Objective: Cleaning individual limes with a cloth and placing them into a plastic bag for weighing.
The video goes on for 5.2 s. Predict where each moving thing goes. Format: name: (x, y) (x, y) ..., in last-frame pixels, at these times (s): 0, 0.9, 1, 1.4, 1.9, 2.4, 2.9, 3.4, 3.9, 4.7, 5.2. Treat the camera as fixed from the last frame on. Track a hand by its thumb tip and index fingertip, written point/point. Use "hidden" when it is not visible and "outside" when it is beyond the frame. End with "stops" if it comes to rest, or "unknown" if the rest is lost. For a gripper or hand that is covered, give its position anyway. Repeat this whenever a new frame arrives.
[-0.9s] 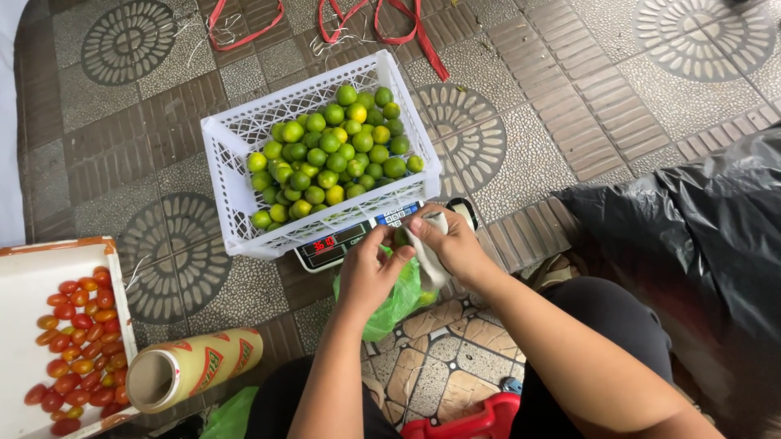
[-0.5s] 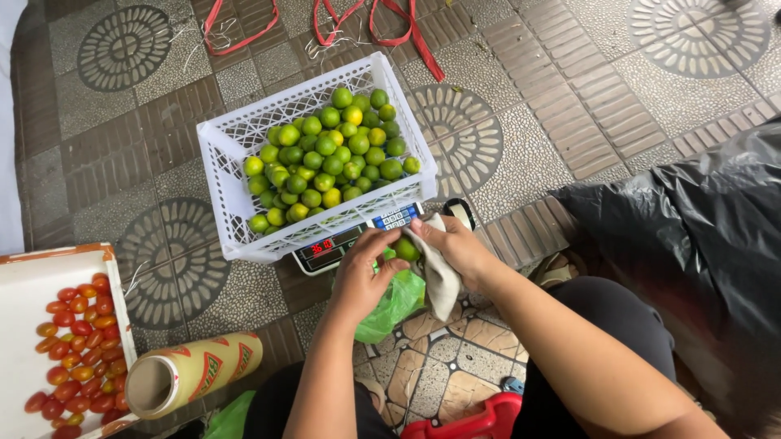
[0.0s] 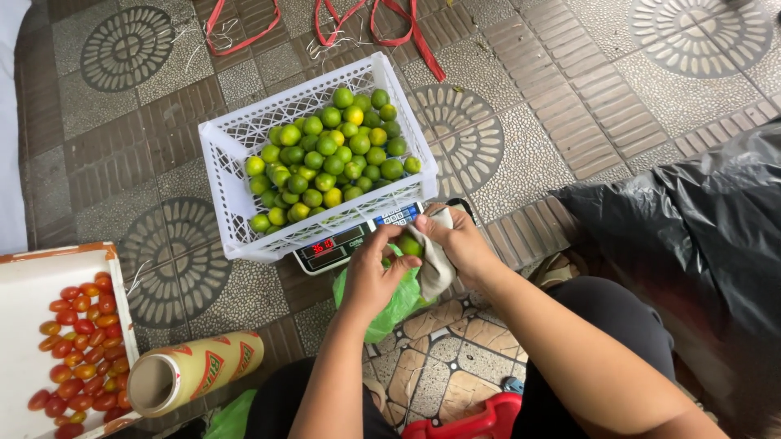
off-white cloth: (436, 259) (429, 259) (427, 260) (433, 247) (448, 232) (460, 217) (458, 226) (426, 245) (410, 248) (421, 263) (426, 254)
green lime: hidden hidden hidden hidden hidden hidden hidden (395, 247) (395, 244) (395, 238) (402, 230)
left hand: (422, 260)/(403, 237) (415, 262)/(391, 229) (415, 257)/(398, 233) (401, 247)/(404, 231) (375, 228)/(367, 218) (411, 303)/(407, 306) (424, 286)/(415, 291) (390, 233)/(398, 249) (394, 222)/(414, 242) (405, 250)/(387, 238) (411, 244)/(391, 230)
right hand: (413, 217)/(417, 229) (401, 232)/(408, 234) (399, 232)/(406, 237) (411, 208)/(414, 211) (446, 188)/(449, 195) (463, 172)/(463, 180) (458, 179)/(456, 186) (397, 227)/(402, 216) (388, 226)/(386, 232) (388, 209)/(394, 225) (410, 200)/(415, 221)

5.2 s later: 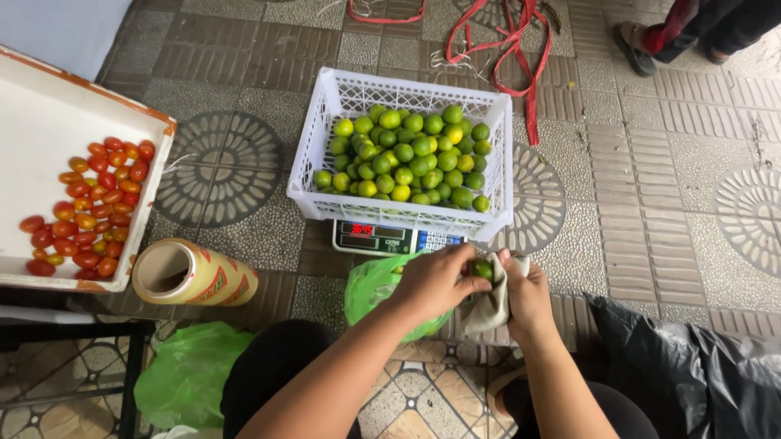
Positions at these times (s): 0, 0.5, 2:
left hand: (494, 289)/(472, 265) (497, 295)/(480, 256) (487, 282)/(485, 253)

